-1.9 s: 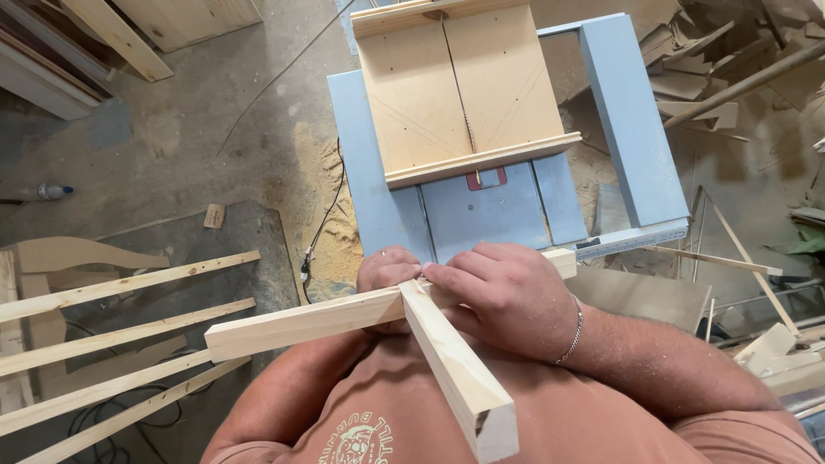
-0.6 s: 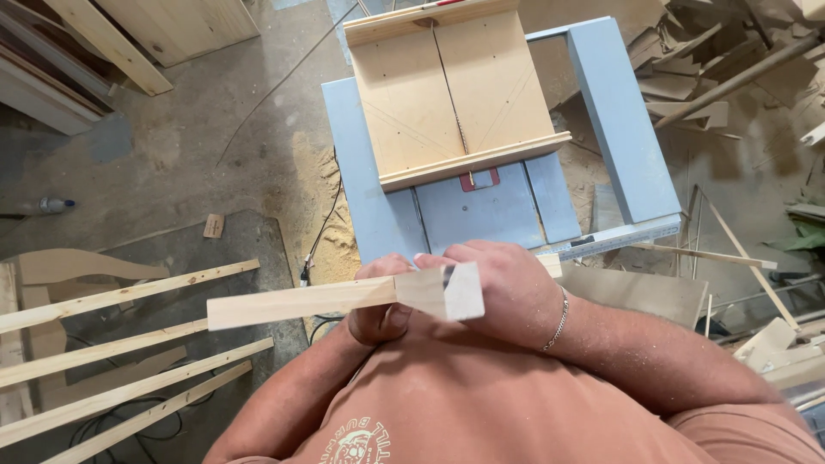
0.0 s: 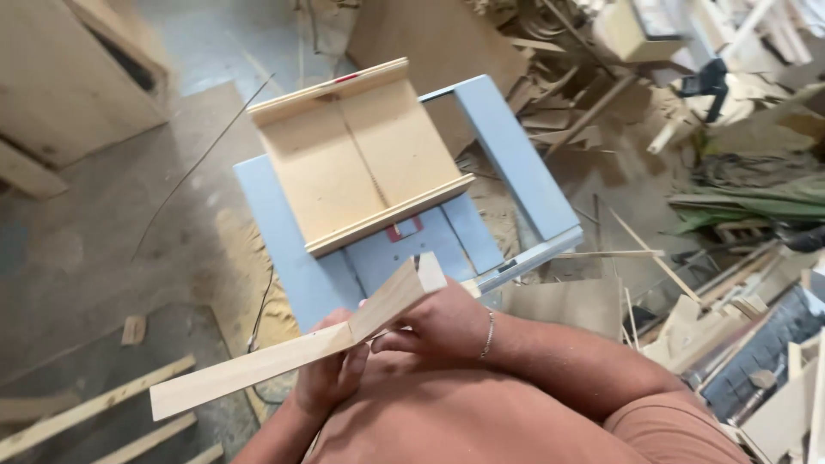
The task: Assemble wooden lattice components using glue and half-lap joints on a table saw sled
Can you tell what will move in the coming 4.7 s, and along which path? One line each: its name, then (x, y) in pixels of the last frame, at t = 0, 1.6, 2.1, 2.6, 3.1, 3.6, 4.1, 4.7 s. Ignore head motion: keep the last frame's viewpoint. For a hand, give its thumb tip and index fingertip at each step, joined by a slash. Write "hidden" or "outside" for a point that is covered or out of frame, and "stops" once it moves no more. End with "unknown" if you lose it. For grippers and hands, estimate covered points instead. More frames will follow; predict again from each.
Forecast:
notched wooden strip with dark knot: (380, 307) hidden hidden (268, 286) (285, 303) (295, 292) (287, 298) (295, 295)
plain pale notched wooden strip: (316, 345) hidden hidden (294, 325) (290, 322) (296, 308) (285, 313) (293, 308)
assembled pale wooden cross: hidden outside outside (571, 121) (476, 193) (464, 239) (535, 205) (545, 194)
right hand: (372, 345)/(362, 319) outside outside (563, 145)/(551, 115) (467, 215)/(450, 206) (468, 266)/(468, 256) (537, 225)/(540, 228) (549, 211)/(544, 188)

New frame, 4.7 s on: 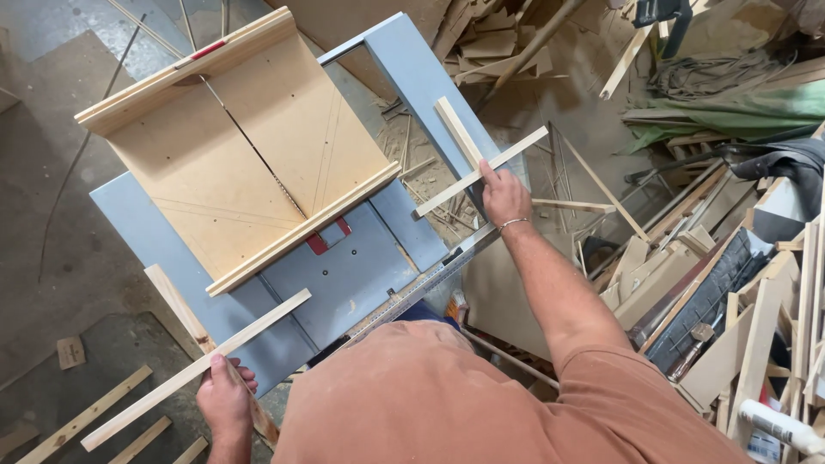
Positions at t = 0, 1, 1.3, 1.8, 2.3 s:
notched wooden strip with dark knot: (206, 345) (230, 344) (223, 350) (223, 348) (231, 326)
plain pale notched wooden strip: (206, 362) (234, 360) (232, 359) (221, 362) (219, 393)
plywood table saw sled: (247, 148) (247, 148) (253, 153) (228, 140) (182, 168)
left hand: (214, 358)/(240, 364) (243, 358)/(261, 364) (255, 358)/(257, 366) (247, 358)/(251, 367) (262, 377)/(265, 372)
right hand: (489, 188)/(481, 162) (359, 236)/(353, 218) (336, 217)/(333, 201) (318, 200)/(316, 177) (285, 361)/(289, 347)

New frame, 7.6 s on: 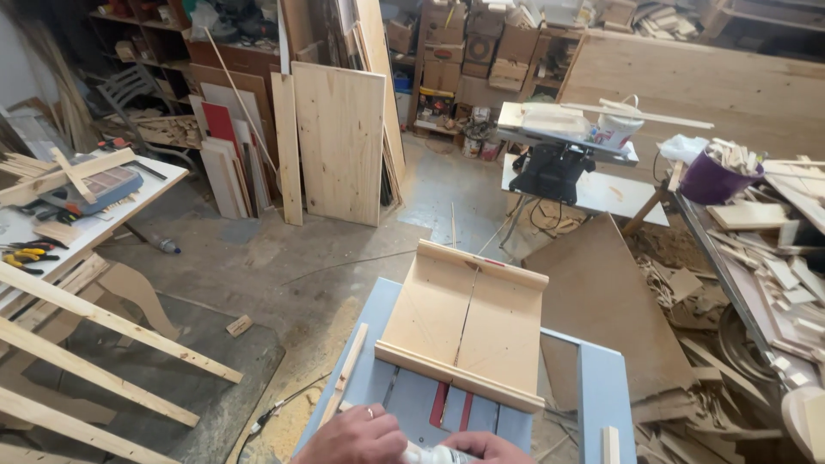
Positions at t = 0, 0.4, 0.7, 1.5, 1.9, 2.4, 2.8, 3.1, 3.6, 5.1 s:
notched wooden strip with dark knot: (342, 380) (342, 380) (342, 380) (327, 380) (322, 359) (299, 350) (350, 364) (359, 366) (361, 364) (326, 361)
white glue bottle: (438, 456) (453, 448) (472, 399) (499, 425) (454, 405) (421, 407) (380, 413) (398, 417) (398, 419) (385, 405)
left hand: (412, 453)/(388, 452) (408, 427)/(388, 448) (440, 418)/(428, 436) (330, 437)/(308, 422) (303, 409)/(298, 406) (323, 396)/(312, 398) (337, 394)/(335, 386) (356, 413)/(353, 404) (371, 412)/(369, 404) (324, 403)/(329, 399)
right hand: (457, 461)/(436, 453) outside/(451, 433) (475, 427)/(496, 402) (518, 443)/(516, 402) (468, 413)/(476, 377) (411, 429)/(452, 403) (364, 430)/(406, 397) (419, 404)/(407, 392) (421, 408)/(400, 402) (363, 413)/(410, 390)

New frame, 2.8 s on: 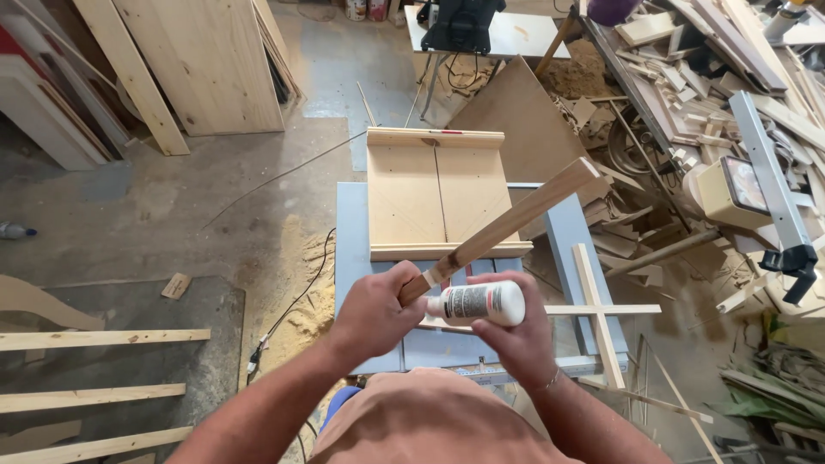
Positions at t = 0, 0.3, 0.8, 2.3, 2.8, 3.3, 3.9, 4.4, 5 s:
notched wooden strip with dark knot: (441, 271) (447, 269) (421, 268) (414, 277) (413, 281) (391, 281) (400, 279) (409, 288) (411, 285)
white glue bottle: (477, 303) (469, 300) (463, 302) (491, 293) (480, 310) (513, 283) (512, 266) (477, 313) (512, 320)
left hand: (418, 303)/(413, 297) (441, 312)/(436, 306) (434, 306)/(430, 301) (414, 316)/(405, 311) (417, 320)/(405, 311) (391, 315)/(384, 310) (397, 324)/(386, 324) (408, 329)/(397, 327) (406, 326)/(395, 324)
right hand: (471, 321)/(495, 280) (488, 282)/(466, 277) (484, 285)/(455, 288) (475, 308)/(506, 271) (457, 320)/(493, 288) (488, 293)/(515, 259) (516, 273)/(515, 257) (463, 328)/(490, 294) (497, 324)/(525, 296)

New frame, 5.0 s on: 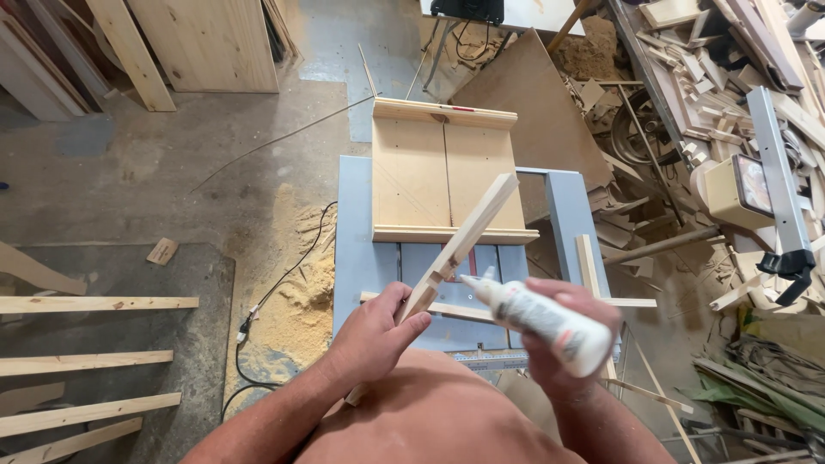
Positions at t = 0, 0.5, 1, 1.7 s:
notched wooden strip with dark knot: (436, 276) (443, 264) (483, 324) (391, 261)
white glue bottle: (547, 322) (490, 283) (483, 283) (707, 322)
left hand: (424, 317)/(410, 312) (443, 306)/(445, 286) (450, 313)/(452, 306) (391, 310)/(381, 311)
right hand: (531, 325)/(562, 298) (506, 268)/(482, 259) (498, 264)/(462, 275) (674, 328)/(696, 301)

